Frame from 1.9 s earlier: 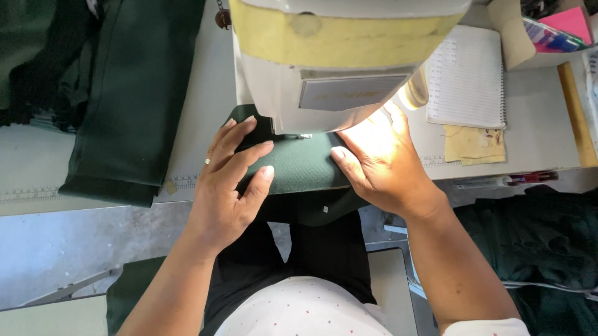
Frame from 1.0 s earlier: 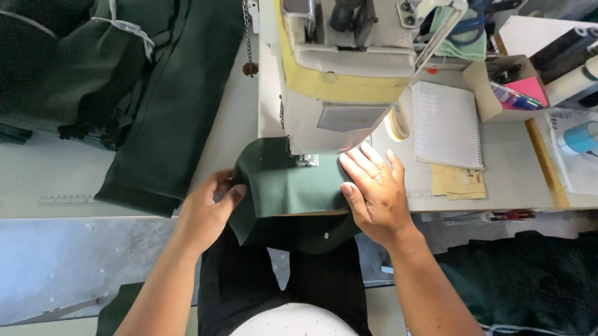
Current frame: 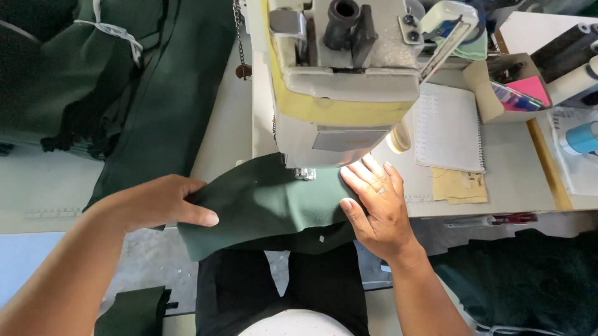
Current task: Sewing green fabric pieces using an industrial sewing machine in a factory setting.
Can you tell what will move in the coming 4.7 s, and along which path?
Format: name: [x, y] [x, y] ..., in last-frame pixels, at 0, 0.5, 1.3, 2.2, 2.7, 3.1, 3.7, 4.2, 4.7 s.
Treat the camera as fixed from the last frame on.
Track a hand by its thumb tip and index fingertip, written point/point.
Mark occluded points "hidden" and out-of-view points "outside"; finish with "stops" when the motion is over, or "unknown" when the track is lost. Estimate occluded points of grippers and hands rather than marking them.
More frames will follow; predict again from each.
dark green fabric piece: [273, 203] [269, 200] [273, 195] [303, 202] stops
left hand: [221, 226]/[218, 210] [201, 181]/[206, 176] [180, 157]/[175, 154] [277, 200]/[286, 181] [275, 197]/[283, 180] [274, 198]/[284, 180] [273, 202]/[285, 185] stops
right hand: [343, 201]/[343, 174] [348, 195]/[344, 173] [364, 162]/[376, 186] [326, 186]/[327, 175] [325, 186]/[326, 174] [326, 188]/[326, 172] [328, 194]/[324, 169] [330, 200]/[326, 172] [331, 192]/[325, 168]

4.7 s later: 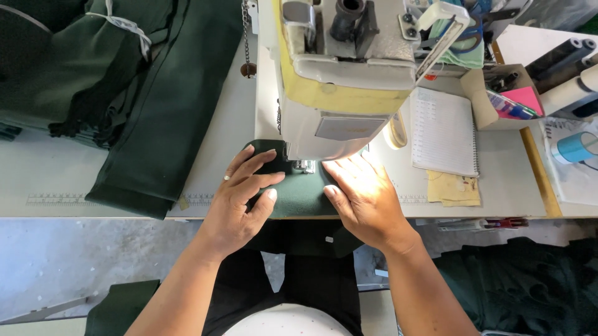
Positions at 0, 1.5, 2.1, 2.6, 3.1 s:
dark green fabric piece: [299, 196] [251, 245] outside outside [175, 307]
left hand: [272, 193]/[283, 177] [205, 219]/[219, 203] outside outside/[252, 309] outside
right hand: [328, 187]/[323, 164] [373, 269]/[370, 247] outside/[279, 299] [298, 292]/[306, 274] [308, 182]/[307, 166]

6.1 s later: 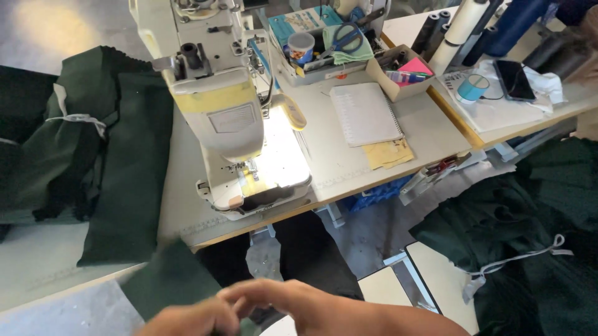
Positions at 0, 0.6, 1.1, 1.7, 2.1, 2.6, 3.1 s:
dark green fabric piece: [176, 285] [254, 290] [266, 278] [264, 207] [271, 197] [253, 192] [253, 192]
right hand: outside/[229, 290] [291, 287]/[292, 282] [320, 254]/[320, 258] [317, 162]/[326, 169] [327, 144]/[334, 140] [262, 171]/[265, 165] [263, 169]/[264, 162]

